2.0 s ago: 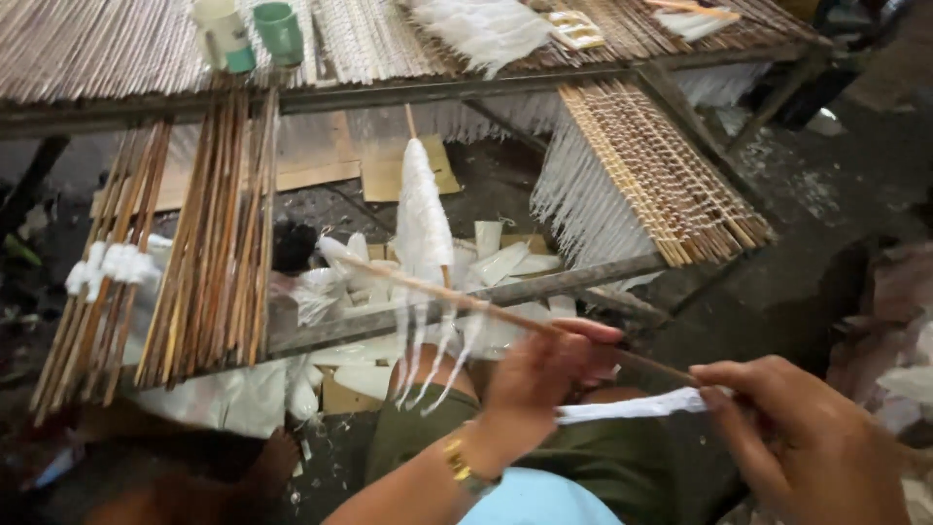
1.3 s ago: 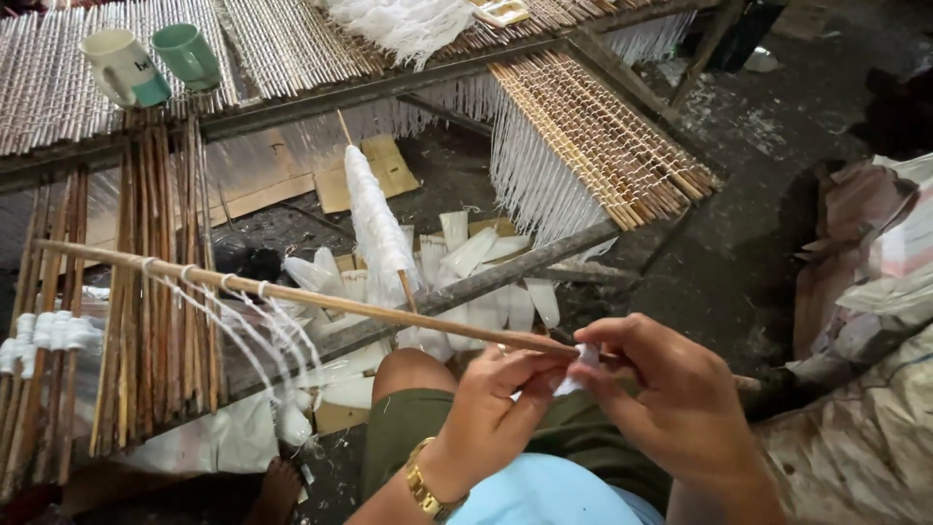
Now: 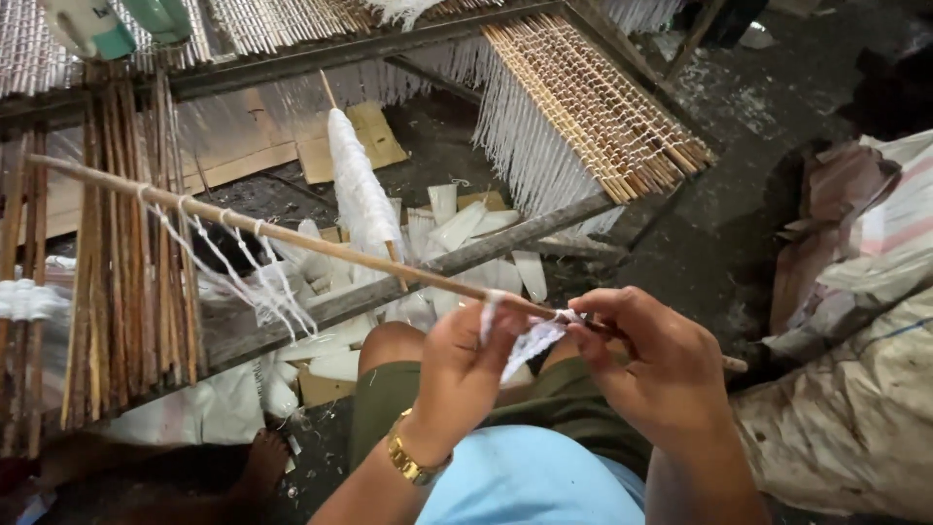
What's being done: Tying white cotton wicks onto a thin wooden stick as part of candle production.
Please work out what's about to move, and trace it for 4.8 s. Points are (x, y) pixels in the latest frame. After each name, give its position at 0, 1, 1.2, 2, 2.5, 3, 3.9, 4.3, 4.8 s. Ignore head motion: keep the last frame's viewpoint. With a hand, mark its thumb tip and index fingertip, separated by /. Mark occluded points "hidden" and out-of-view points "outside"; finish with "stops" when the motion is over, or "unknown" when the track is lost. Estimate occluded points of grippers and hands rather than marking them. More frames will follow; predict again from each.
thin wooden stick with hanging wicks: (386, 265) (366, 261) (390, 256) (400, 266) (403, 260) (406, 264) (392, 266) (397, 261) (430, 243)
bunch of white cotton wicks: (535, 340) (519, 326) (517, 330) (531, 319) (544, 331) (525, 339) (525, 357) (545, 348) (558, 316)
left hand: (522, 321)/(545, 318) (499, 316)/(514, 317) (530, 337)/(508, 309) (536, 338)/(548, 331) (549, 353)/(541, 326) (493, 324)/(505, 307) (443, 292)/(446, 282) (433, 291)/(450, 321) (355, 256)/(379, 277)
right hand: (571, 328)/(575, 312) (560, 327)/(579, 322) (564, 320)/(578, 315) (554, 325)/(579, 320) (587, 308)/(579, 309) (563, 316)/(587, 317) (594, 313)/(601, 312) (577, 307)/(583, 305) (638, 277)/(641, 275)

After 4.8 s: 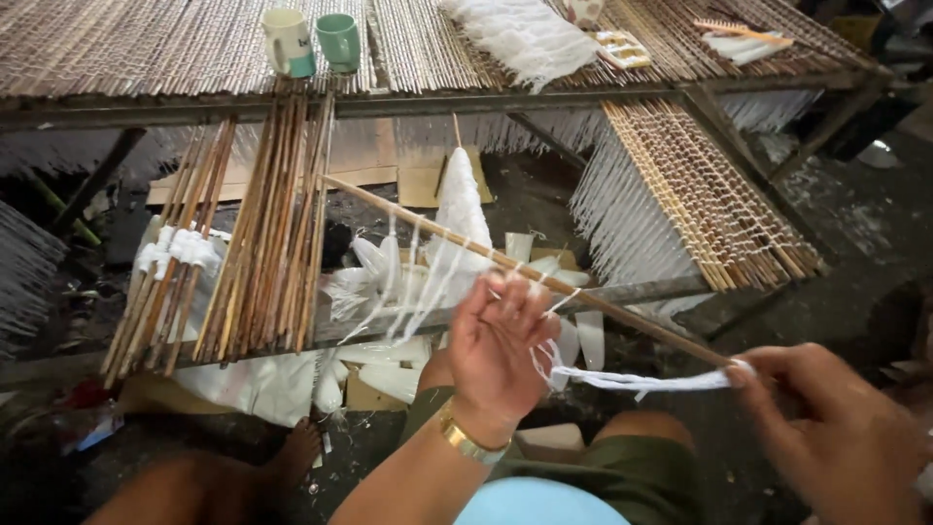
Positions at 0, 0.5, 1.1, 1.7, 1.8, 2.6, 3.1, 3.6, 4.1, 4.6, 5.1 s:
thin wooden stick with hanging wicks: (547, 281) (659, 237) (642, 269) (583, 290) (544, 304) (540, 288) (518, 278) (506, 278) (489, 294) (492, 275) (496, 278)
bunch of white cotton wicks: (649, 382) (765, 406) (746, 424) (733, 413) (698, 422) (689, 408) (682, 405) (665, 410) (659, 422) (650, 404) (636, 409)
left hand: (481, 277)/(500, 299) (523, 373)/(528, 381) (589, 279)/(613, 240) (689, 397)/(706, 361) (667, 383)/(683, 364) (682, 380)/(698, 382) (662, 410)/(659, 384) (634, 364)/(652, 363) (659, 418)/(661, 399) (643, 387)/(658, 377) (623, 382)/(631, 356)
right hand: (743, 364)/(746, 363) (889, 350)/(876, 346) (860, 387)/(860, 373) (787, 397)/(766, 365) (741, 409)/(719, 371) (729, 393)/(726, 366) (731, 383)/(708, 373) (698, 399)/(701, 382) (678, 404)/(688, 392) (708, 402)/(696, 390) (694, 411)/(694, 390)

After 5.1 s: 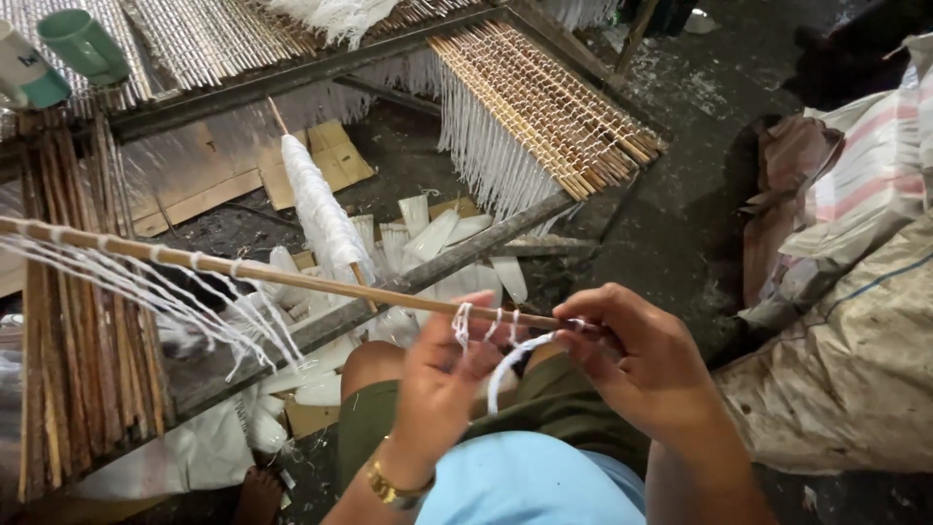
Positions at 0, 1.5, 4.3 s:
thin wooden stick with hanging wicks: (328, 284) (259, 257) (434, 184)
bunch of white cotton wicks: (513, 360) (514, 363) (676, 315)
left hand: (492, 340)/(496, 309) (445, 317)/(471, 325) (551, 326)/(568, 320)
right hand: (564, 341)/(560, 320) (563, 322)/(557, 315) (760, 255)/(735, 244)

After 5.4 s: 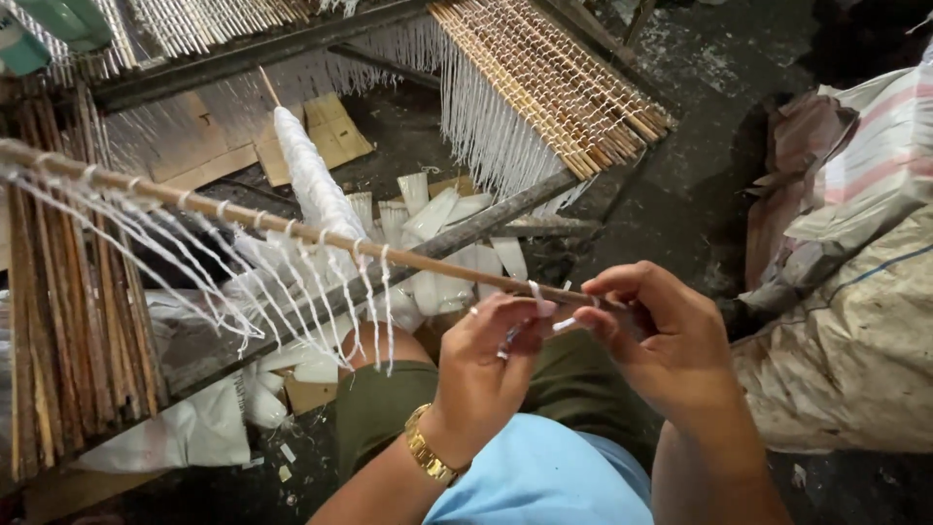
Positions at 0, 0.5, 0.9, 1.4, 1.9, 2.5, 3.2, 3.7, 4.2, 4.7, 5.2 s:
thin wooden stick with hanging wicks: (328, 238) (329, 248) (325, 238) (312, 226) (313, 257) (299, 254) (247, 225) (202, 209) (273, 150) (224, 211) (203, 216)
bunch of white cotton wicks: (539, 318) (553, 310) (566, 313) (530, 311) (516, 324) (512, 322) (533, 352) (516, 322) (541, 295) (498, 268) hidden
left hand: (536, 328)/(549, 310) (541, 325)/(547, 306) (547, 335)/(555, 318) (501, 315)/(523, 306) (461, 315)/(475, 305) (490, 335)/(475, 309) (440, 294)/(452, 332) (369, 274)/(389, 294) (473, 354)/(490, 360) (509, 273)/(523, 255) (506, 325)/(513, 315)
right hand: (579, 321)/(588, 301) (585, 304)/(576, 300) (592, 302)/(576, 296) (565, 326)/(570, 293) (590, 317)/(567, 294) (589, 310)/(553, 293) (544, 298)/(525, 272) (577, 283)/(556, 272) (630, 238)/(613, 222) (582, 282)/(544, 250) (587, 284)/(554, 254)

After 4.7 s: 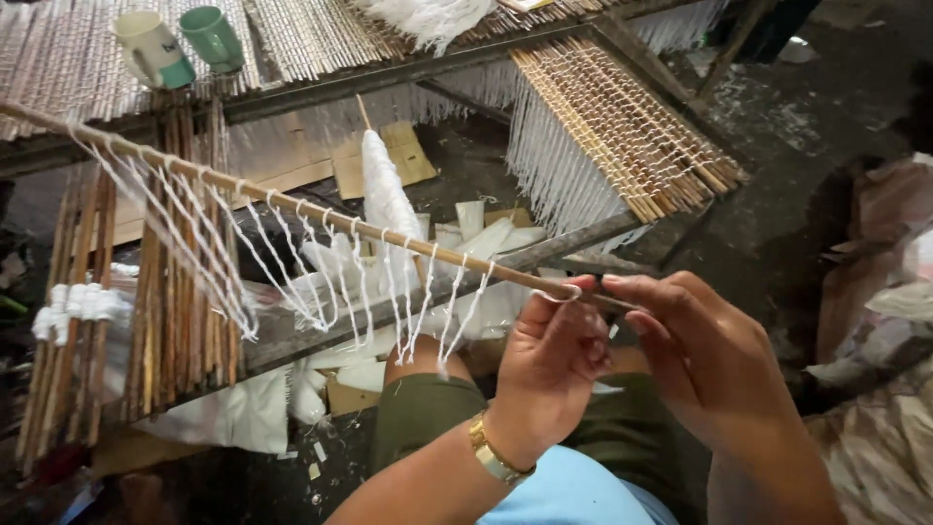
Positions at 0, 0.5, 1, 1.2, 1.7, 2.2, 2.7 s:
thin wooden stick with hanging wicks: (335, 219) (324, 220) (320, 245) (309, 238) (305, 239) (272, 352) (236, 378)
left hand: (572, 304)/(587, 288) (563, 353)/(570, 345) (492, 330)/(495, 280) (509, 352)/(518, 330) (515, 454)/(516, 454) (442, 352)/(474, 343) (285, 375)/(319, 359)
right hand: (646, 320)/(612, 285) (651, 322)/(622, 289) (633, 329)/(600, 297) (633, 327)/(605, 294) (620, 323)/(604, 289) (574, 275)/(547, 280) (424, 269)/(429, 272)

